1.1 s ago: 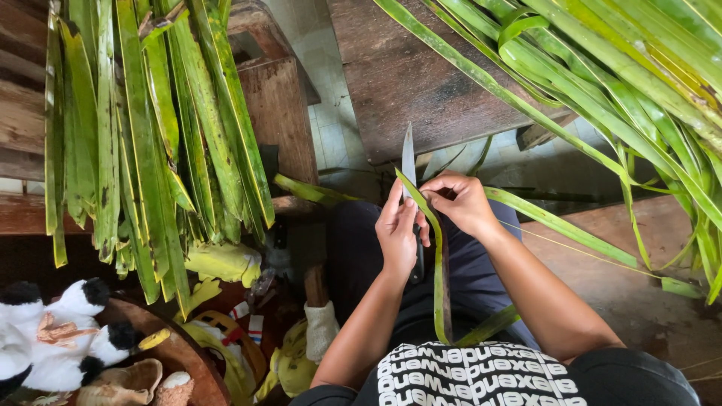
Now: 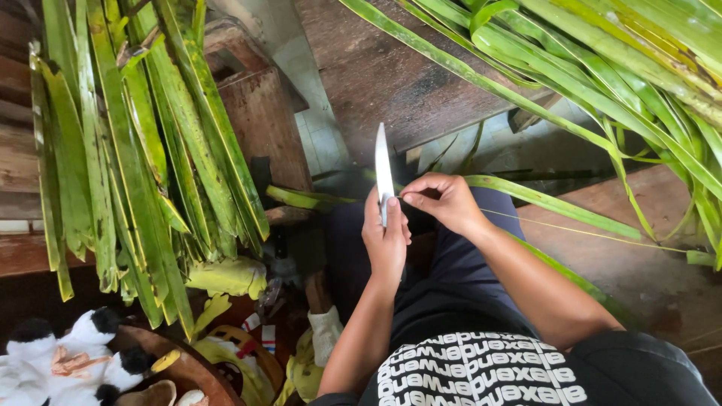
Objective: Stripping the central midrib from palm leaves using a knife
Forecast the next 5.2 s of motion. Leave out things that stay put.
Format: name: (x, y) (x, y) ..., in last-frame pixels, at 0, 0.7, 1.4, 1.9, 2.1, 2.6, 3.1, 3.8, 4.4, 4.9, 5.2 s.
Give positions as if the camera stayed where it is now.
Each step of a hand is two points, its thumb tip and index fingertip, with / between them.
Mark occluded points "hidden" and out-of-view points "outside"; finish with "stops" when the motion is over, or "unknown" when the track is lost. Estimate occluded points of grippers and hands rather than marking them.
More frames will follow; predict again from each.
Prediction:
black-handled knife: (387, 203) (387, 205) (424, 209) (411, 205) (414, 207) (424, 211) (416, 206) (420, 209) (410, 208) stops
thin palm leaf midrib: (541, 223) (535, 228) (509, 218) (508, 220) (508, 219) (507, 211) (510, 213) (505, 203) (504, 203) (514, 218) (513, 221)
left hand: (391, 201)/(383, 185) (386, 208)/(380, 191) (424, 210)/(417, 180) (411, 207)/(403, 178) (415, 207)/(407, 177) (424, 212)/(417, 179) (417, 209)/(405, 178) (422, 211)/(414, 178) (409, 205)/(401, 176) stops
right hand: (406, 203)/(405, 196) (424, 196)/(422, 193) (431, 198)/(430, 193) (428, 199)/(425, 196) (425, 196)/(423, 191) (428, 188)/(432, 185) (427, 192)/(429, 192) (428, 186)/(431, 186) (426, 186)/(433, 191) (417, 187)/(418, 184) (419, 189)/(419, 188)

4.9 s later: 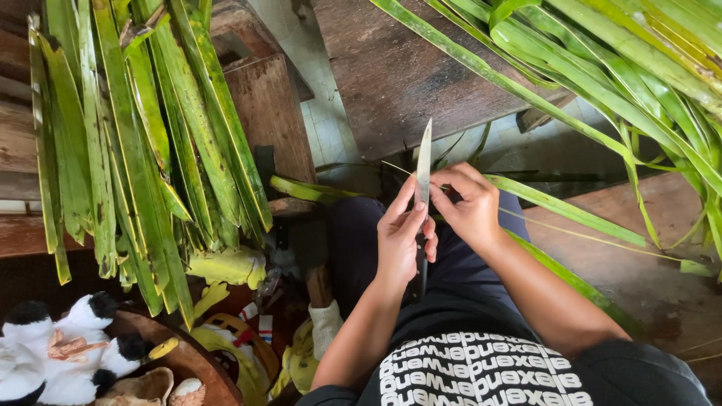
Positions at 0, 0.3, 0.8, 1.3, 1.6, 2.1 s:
black-handled knife: (421, 205) (420, 206) (420, 205) (410, 203) (407, 201) (427, 206)
left hand: (422, 205)/(412, 175) (422, 205)/(412, 174) (422, 205)/(412, 174) (412, 200)/(400, 172) (407, 199)/(395, 171) (427, 206)/(418, 174)

